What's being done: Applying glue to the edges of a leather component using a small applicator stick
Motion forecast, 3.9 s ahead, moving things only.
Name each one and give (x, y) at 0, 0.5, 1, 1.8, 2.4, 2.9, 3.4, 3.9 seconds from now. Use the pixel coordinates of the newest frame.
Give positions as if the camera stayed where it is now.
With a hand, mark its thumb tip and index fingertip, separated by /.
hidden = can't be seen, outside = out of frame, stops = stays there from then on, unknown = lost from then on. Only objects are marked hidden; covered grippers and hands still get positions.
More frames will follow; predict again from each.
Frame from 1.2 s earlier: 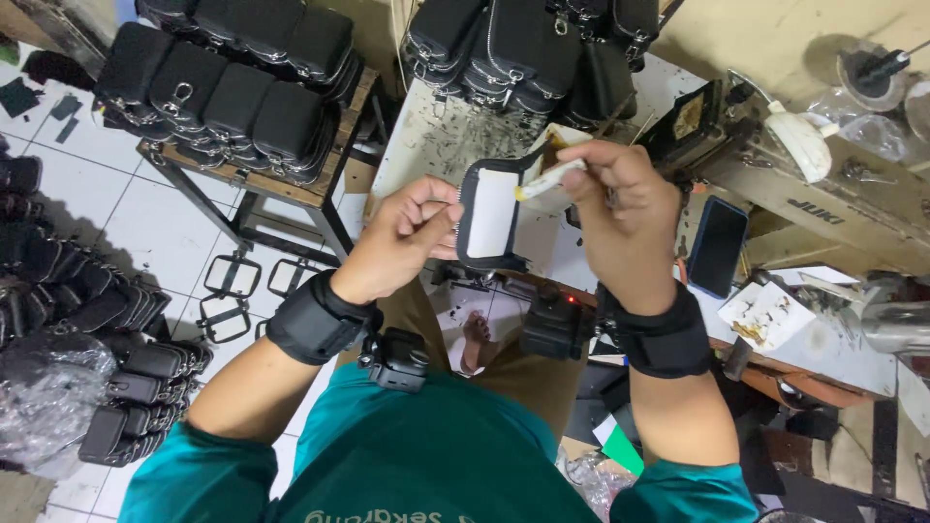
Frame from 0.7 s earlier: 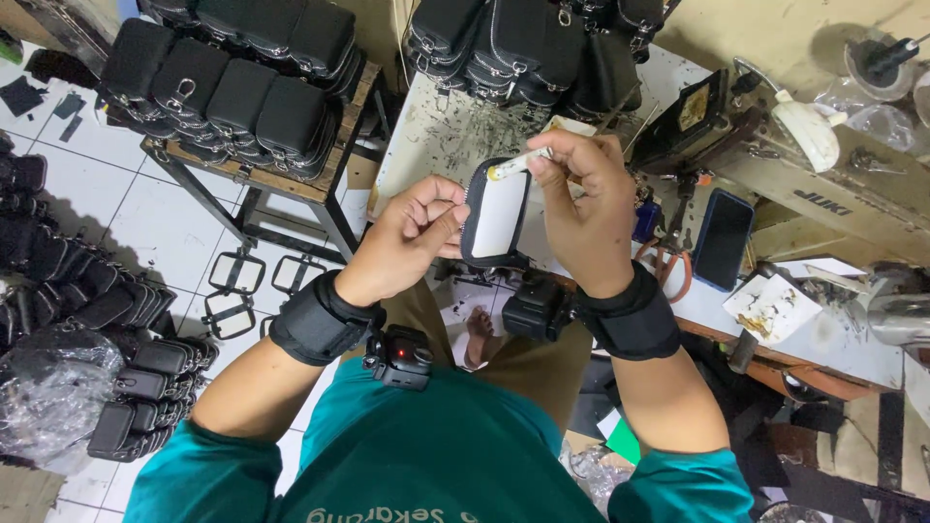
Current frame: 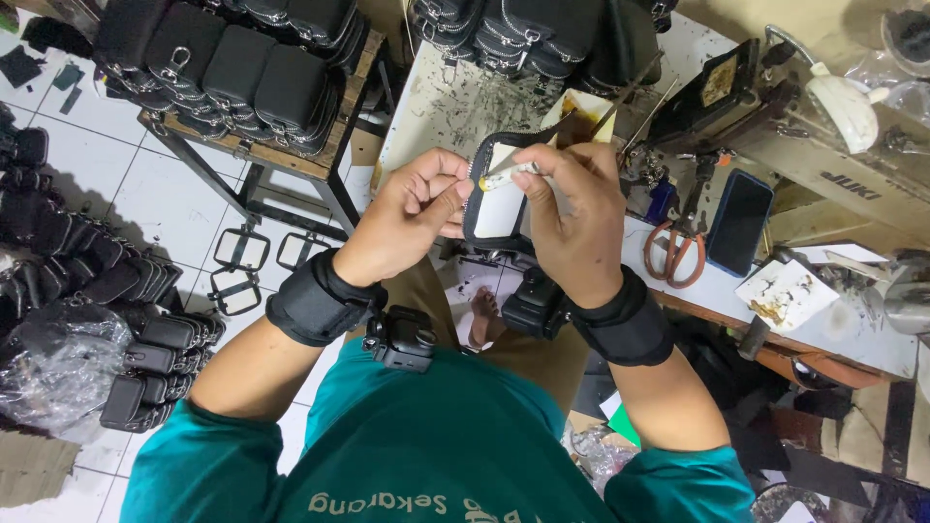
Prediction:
black-edged leather piece with white panel: (500, 192) (500, 185) (503, 188) (490, 186) (502, 216) (498, 215) (499, 221) (484, 230)
small white glue applicator stick: (509, 176) (493, 207) (483, 232) (507, 244) (531, 190) (510, 234) (528, 192) (521, 216)
left hand: (465, 186)/(473, 181) (463, 180)/(472, 174) (468, 176)/(478, 175) (457, 171)/(457, 170) (468, 198)/(477, 196) (461, 200)/(470, 199) (464, 200)/(472, 201) (448, 208)/(454, 209)
right hand: (523, 167)/(520, 152) (498, 206)/(494, 190) (497, 234)/(484, 229) (534, 251)/(513, 248) (565, 206)/(534, 200) (522, 249)/(497, 245) (538, 210)/(521, 199) (549, 221)/(517, 214)

